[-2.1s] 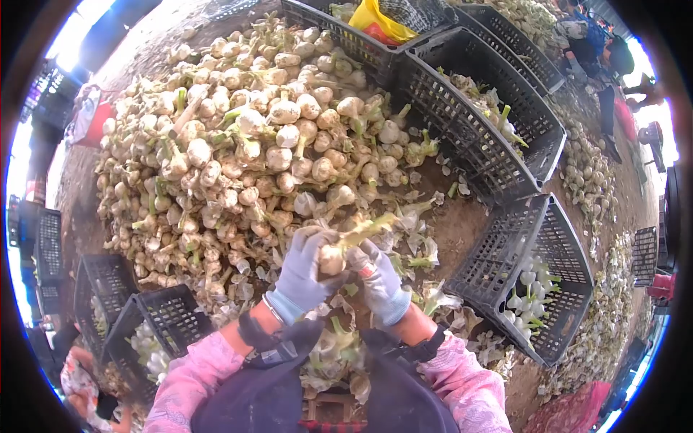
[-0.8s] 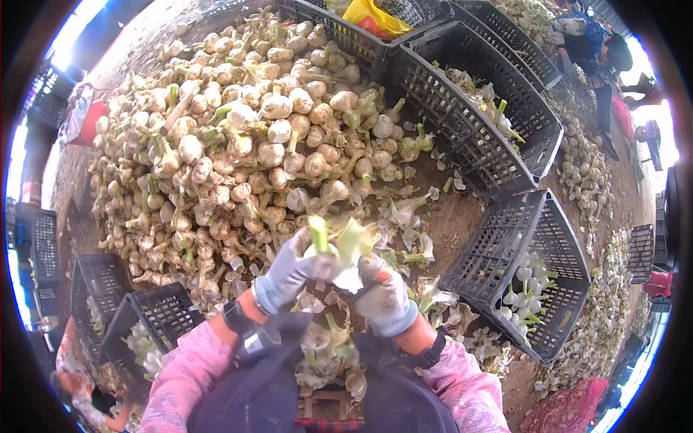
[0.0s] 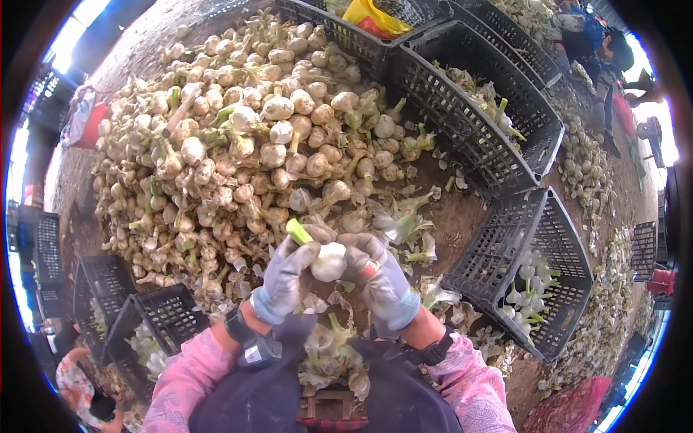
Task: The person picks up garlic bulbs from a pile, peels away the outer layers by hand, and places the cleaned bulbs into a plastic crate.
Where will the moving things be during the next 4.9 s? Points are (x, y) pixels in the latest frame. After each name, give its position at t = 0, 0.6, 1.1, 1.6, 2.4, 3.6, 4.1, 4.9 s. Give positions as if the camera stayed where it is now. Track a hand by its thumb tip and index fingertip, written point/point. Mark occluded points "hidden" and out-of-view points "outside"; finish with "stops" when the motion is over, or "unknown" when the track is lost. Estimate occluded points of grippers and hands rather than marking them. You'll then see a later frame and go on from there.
large garlic bulb with thick green stem: (328, 261) (306, 264) (288, 261) (245, 254) hidden hidden hidden hidden
small garlic bulb with thin green stem: hidden hidden hidden hidden (326, 249) (336, 280) (342, 274) (346, 268)
left hand: (306, 243)/(323, 235) (290, 246)/(304, 247) (261, 227)/(285, 245) (217, 221)/(242, 227) (325, 278)/(302, 215) (343, 278)/(344, 234) (350, 279)/(349, 243) (350, 286)/(348, 240)
right hand: (353, 254)/(342, 243) (331, 265)/(326, 253) (326, 270)/(325, 263) (302, 326)/(295, 314) (354, 251)/(335, 240) (354, 279)/(348, 259) (359, 268)/(352, 257) (389, 262)/(386, 238)

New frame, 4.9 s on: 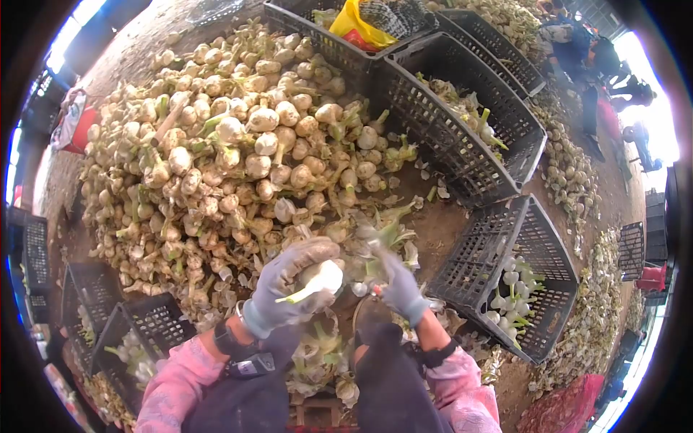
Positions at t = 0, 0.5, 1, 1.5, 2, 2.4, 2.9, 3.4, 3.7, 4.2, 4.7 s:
small garlic bulb with thin green stem: (328, 277) (339, 273) (337, 271) (327, 273) (310, 240) (324, 244) (328, 251) (332, 257) (347, 260) (352, 274) (359, 271)
left hand: (333, 294)/(330, 250) (324, 287)/(321, 265) (309, 270)/(306, 268) (316, 280)/(312, 277) (284, 265)/(291, 266) (293, 263)/(290, 261) (324, 259)/(334, 248) (329, 255)/(329, 250) (329, 253)/(333, 242) (335, 298)/(341, 286) (335, 292)/(345, 278)
right hand: (371, 271)/(368, 247) (345, 290)/(344, 256) (346, 284)/(340, 257) (341, 283)/(331, 255) (352, 276)/(329, 247) (347, 251)/(339, 241) (260, 352)/(200, 349) (364, 278)/(353, 242) (360, 273)/(356, 258) (366, 276)/(357, 268) (387, 266)/(376, 261)

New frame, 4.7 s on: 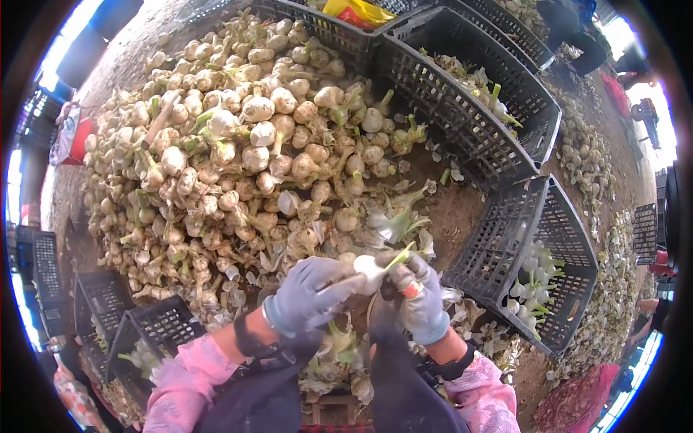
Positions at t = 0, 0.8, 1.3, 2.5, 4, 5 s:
small garlic bulb with pale stem: (346, 260) (355, 254) (329, 268) (328, 269) (344, 271) (557, 298)
left hand: (342, 294)/(353, 279) (320, 288)/(315, 249) (343, 287)/(327, 241) (331, 285)/(334, 249) (321, 275)/(322, 270) (316, 220)/(308, 198)
right hand: (400, 262)/(388, 257) (358, 256)/(353, 243) (344, 275)/(341, 260) (351, 279)/(348, 263) (349, 289)/(357, 253) (414, 225)/(407, 216)

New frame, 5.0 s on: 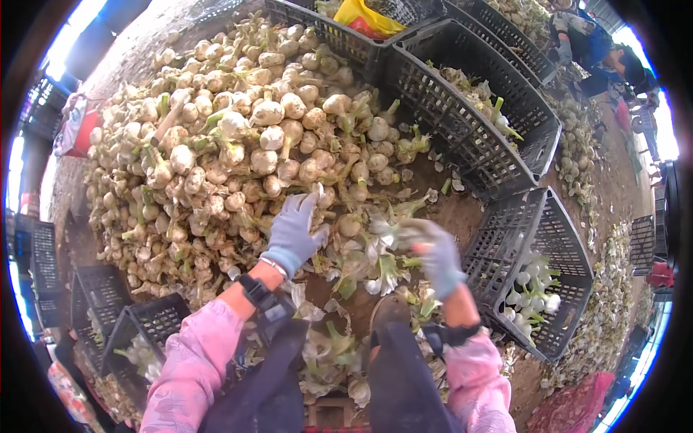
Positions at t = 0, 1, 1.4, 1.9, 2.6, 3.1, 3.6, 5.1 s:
garlic bulb with short green stem: (350, 225) (337, 265) (336, 267) (332, 263) (336, 282) (366, 279) (366, 287) (384, 271)
left hand: (322, 224)/(315, 202) (353, 289)/(341, 245) (349, 286)/(338, 243) (332, 264)/(338, 246) (343, 303)/(341, 257) (343, 285)/(342, 268) (351, 276)/(344, 274) (349, 288)/(360, 285)
right hand: (417, 231)/(411, 222) (358, 263)/(350, 248) (353, 266)/(346, 254) (357, 271)/(354, 256) (386, 253)/(386, 229) (361, 299)/(356, 266) (385, 292)/(360, 264) (408, 257)/(375, 242)

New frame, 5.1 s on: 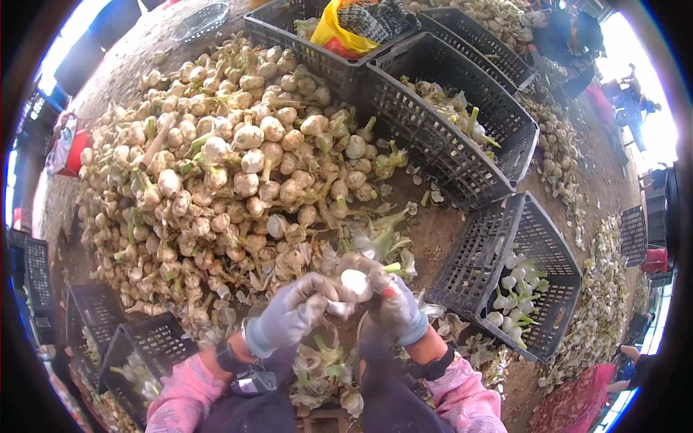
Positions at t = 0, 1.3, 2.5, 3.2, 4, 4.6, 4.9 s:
round garlic bulb with green stem: hidden (312, 221) (343, 308) (346, 298) (370, 281) (370, 303) (392, 312)
left hand: (323, 301)/(335, 299) (328, 236)/(318, 193) (355, 308)/(366, 288) (348, 305)/(346, 264) (368, 298)/(367, 262) (363, 298)/(361, 282) (396, 319)/(386, 300)
right hand: (380, 271)/(350, 258) (399, 279)/(372, 272) (370, 307)/(359, 284) (370, 296)/(353, 290) (374, 299)/(362, 265) (381, 319)/(386, 287) (401, 324)/(403, 293)

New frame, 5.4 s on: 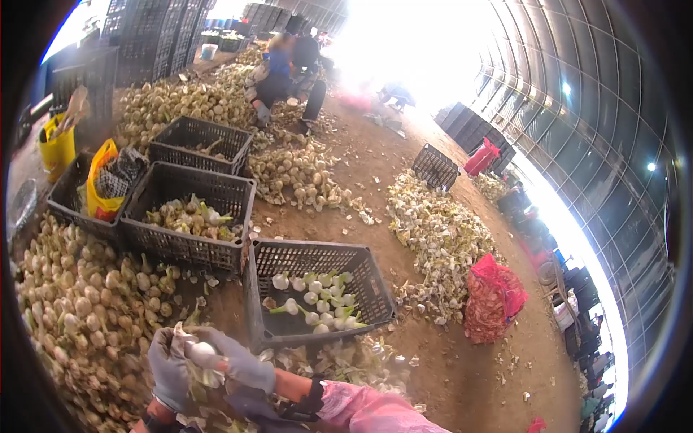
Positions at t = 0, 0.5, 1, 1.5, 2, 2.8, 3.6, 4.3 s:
round garlic bulb with green stem: (201, 353) (260, 330) (484, 293) (489, 291) (297, 259) (310, 292) (279, 324) (279, 324)
left hand: (180, 333)/(183, 338) (179, 322)/(187, 320) (172, 392)/(171, 381) (190, 392)/(186, 381) (204, 351)/(194, 340) (124, 325)/(114, 309) (115, 335)/(113, 330) (129, 372)/(117, 357)
right hand: (202, 353)/(190, 331) (316, 329)/(275, 310) (499, 282)/(494, 286) (504, 276)/(498, 280) (329, 242)/(297, 232) (311, 275)/(299, 278) (376, 277)/(384, 276) (395, 290)/(415, 280)

